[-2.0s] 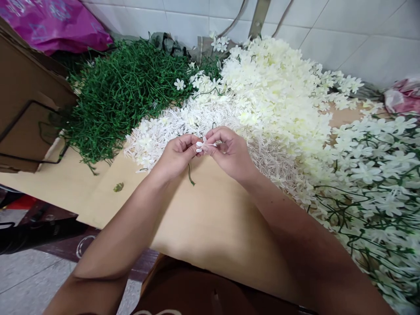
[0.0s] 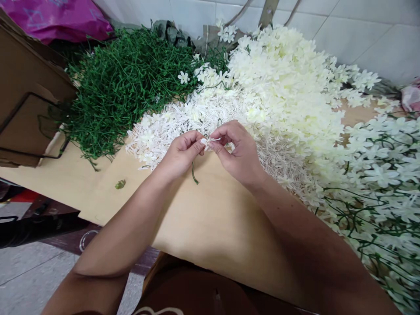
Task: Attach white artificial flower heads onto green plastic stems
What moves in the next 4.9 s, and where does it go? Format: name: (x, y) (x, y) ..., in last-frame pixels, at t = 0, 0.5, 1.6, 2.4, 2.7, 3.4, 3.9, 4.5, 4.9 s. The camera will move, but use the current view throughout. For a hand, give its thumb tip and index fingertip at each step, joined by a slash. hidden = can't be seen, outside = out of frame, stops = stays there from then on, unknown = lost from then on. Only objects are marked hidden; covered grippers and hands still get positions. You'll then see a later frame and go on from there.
green plastic stem: (193, 165) (193, 165) (194, 157) (194, 157) (193, 158) (191, 159) (195, 165) (195, 142) (199, 152)
white flower head: (207, 143) (210, 140) (218, 139) (216, 143) (214, 144) (210, 150) (212, 152) (219, 140) (227, 139)
left hand: (216, 140)/(203, 148) (215, 138)/(206, 136) (202, 138)/(204, 141) (210, 144)/(210, 154) (210, 146)/(210, 157) (206, 147)/(202, 159) (208, 150)/(204, 161) (208, 139)/(210, 139) (203, 146)/(203, 143)
right hand: (208, 141)/(212, 141) (209, 138)/(215, 141) (212, 144)/(221, 143) (216, 144)/(221, 145) (214, 146)/(221, 147) (203, 154)/(215, 150) (205, 154)/(216, 152) (216, 143)/(224, 143) (227, 137)/(232, 139)

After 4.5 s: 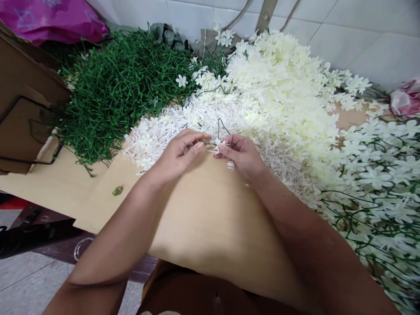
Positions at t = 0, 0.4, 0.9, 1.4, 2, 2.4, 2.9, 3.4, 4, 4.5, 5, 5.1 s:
green plastic stem: (196, 147) (200, 157) (200, 149) (195, 161) (198, 175) (203, 174) stops
white flower head: (219, 145) (227, 144) (236, 138) (231, 149) (210, 199) (215, 196) stops
white flower head: hidden hidden hidden hidden hidden hidden (236, 117) (229, 115) (235, 124) (240, 128) (231, 130) (230, 132)
left hand: (209, 145)/(210, 144) (204, 153)/(204, 149) (197, 159)/(210, 159) (177, 136)/(181, 138) (215, 160)/(215, 165) (229, 131)/(229, 128) (240, 118)/(239, 118) (233, 119)/(229, 124) (229, 119)/(225, 132) (241, 127)/(233, 127) (227, 126)/(228, 133) (225, 127)/(227, 133)
right hand: (217, 148)/(224, 147) (228, 142)/(233, 144) (232, 135)/(240, 139) (225, 140)/(232, 148) (213, 114)/(211, 118) (292, 90)/(299, 95) (265, 116)/(272, 120) (255, 123)/(261, 126) (242, 129)/(249, 131) (243, 129)/(251, 130) (232, 134)/(237, 134) (230, 136)/(236, 136)

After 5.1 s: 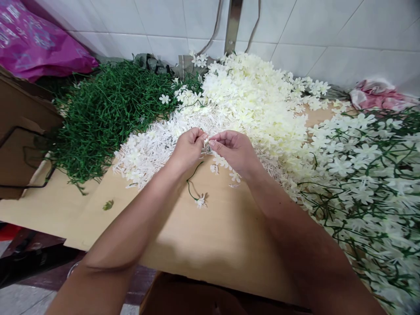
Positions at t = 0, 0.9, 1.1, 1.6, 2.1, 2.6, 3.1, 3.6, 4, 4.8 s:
white flower head: (206, 140) (209, 140) (210, 140) (212, 141) (163, 118) (193, 161) (200, 163) (195, 158) (194, 157) (198, 159)
left hand: (204, 137)/(204, 142) (207, 136)/(204, 143) (207, 136)/(203, 143) (210, 138)/(205, 145) (160, 116)/(159, 115) (199, 156)/(193, 157) (207, 159)/(199, 161) (200, 161)/(196, 154) (198, 160)/(195, 151) (195, 163)/(198, 150)
right hand: (204, 144)/(211, 143) (207, 142)/(214, 144) (206, 141)/(215, 144) (213, 144)/(218, 145) (233, 128)/(236, 130) (194, 165)/(202, 164) (201, 156)/(200, 151) (198, 159)/(199, 163) (192, 161)/(202, 155) (189, 167)/(200, 161)

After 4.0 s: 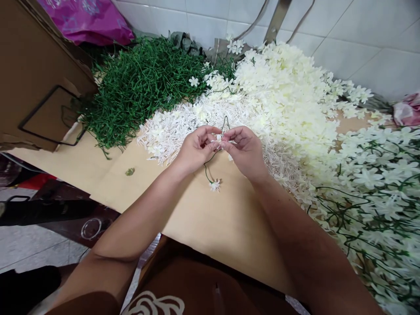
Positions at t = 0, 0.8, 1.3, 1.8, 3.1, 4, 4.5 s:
green plastic stem: (206, 167) (206, 167) (210, 172) (202, 164) (196, 165) (198, 164) (201, 162)
white flower head: (215, 185) (215, 185) (215, 185) (206, 182) (197, 181) (204, 179) (205, 178)
white flower head: (219, 139) (222, 142) (233, 140) (228, 144) (224, 147) (223, 149) (227, 144)
left hand: (221, 144)/(221, 134) (217, 146)/(222, 134) (217, 150)/(218, 151) (223, 146)/(221, 144) (221, 147)/(219, 149) (226, 145)/(215, 156) (229, 140)/(220, 154)
right hand: (218, 142)/(227, 138) (212, 148)/(223, 145) (228, 138)/(233, 138) (228, 143)/(228, 143) (219, 150)/(228, 150) (216, 155)/(227, 151) (227, 148)/(228, 145)

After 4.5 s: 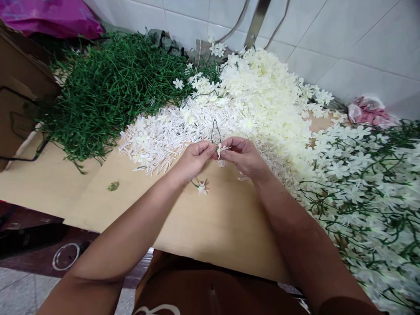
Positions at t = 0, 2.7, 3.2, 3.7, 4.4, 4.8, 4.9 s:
white flower head: hidden hidden hidden (250, 130) (237, 138) (233, 143) (231, 143)
left hand: (223, 146)/(214, 159) (224, 153)/(218, 163) (219, 154)/(221, 156) (227, 146)/(229, 143) (236, 141)/(232, 142) (231, 143)/(230, 142) (226, 143)/(226, 141)
right hand: (222, 154)/(222, 150) (320, 116)/(316, 109) (231, 129)/(230, 128) (251, 128)/(262, 144) (234, 138)/(236, 154) (231, 145)/(235, 144) (235, 143)/(239, 144)

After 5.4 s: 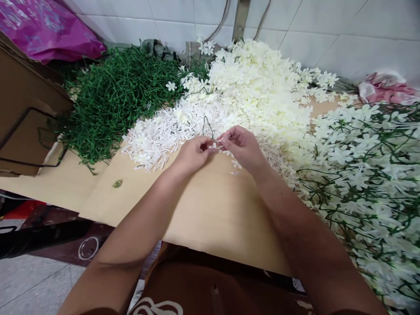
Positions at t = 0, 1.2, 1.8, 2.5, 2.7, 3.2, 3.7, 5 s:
white flower head: (215, 144) (214, 141) (214, 142) (215, 143) (214, 143) (214, 144) (216, 142) (226, 136)
green plastic stem: (207, 125) (207, 125) (207, 125) (207, 125) (207, 125) (207, 125) (207, 125) (188, 100)
left hand: (216, 150)/(213, 150) (213, 146)/(208, 145) (215, 147)/(209, 147) (214, 147)/(210, 146) (213, 146)/(210, 146) (213, 147)/(211, 148) (219, 146)/(215, 146) (199, 89)/(195, 88)
right hand: (217, 140)/(223, 141) (217, 144)/(218, 146) (214, 142)/(218, 145) (216, 140)/(223, 143) (218, 142)/(222, 145) (217, 144)/(219, 149) (214, 142)/(224, 143) (227, 138)/(232, 137)

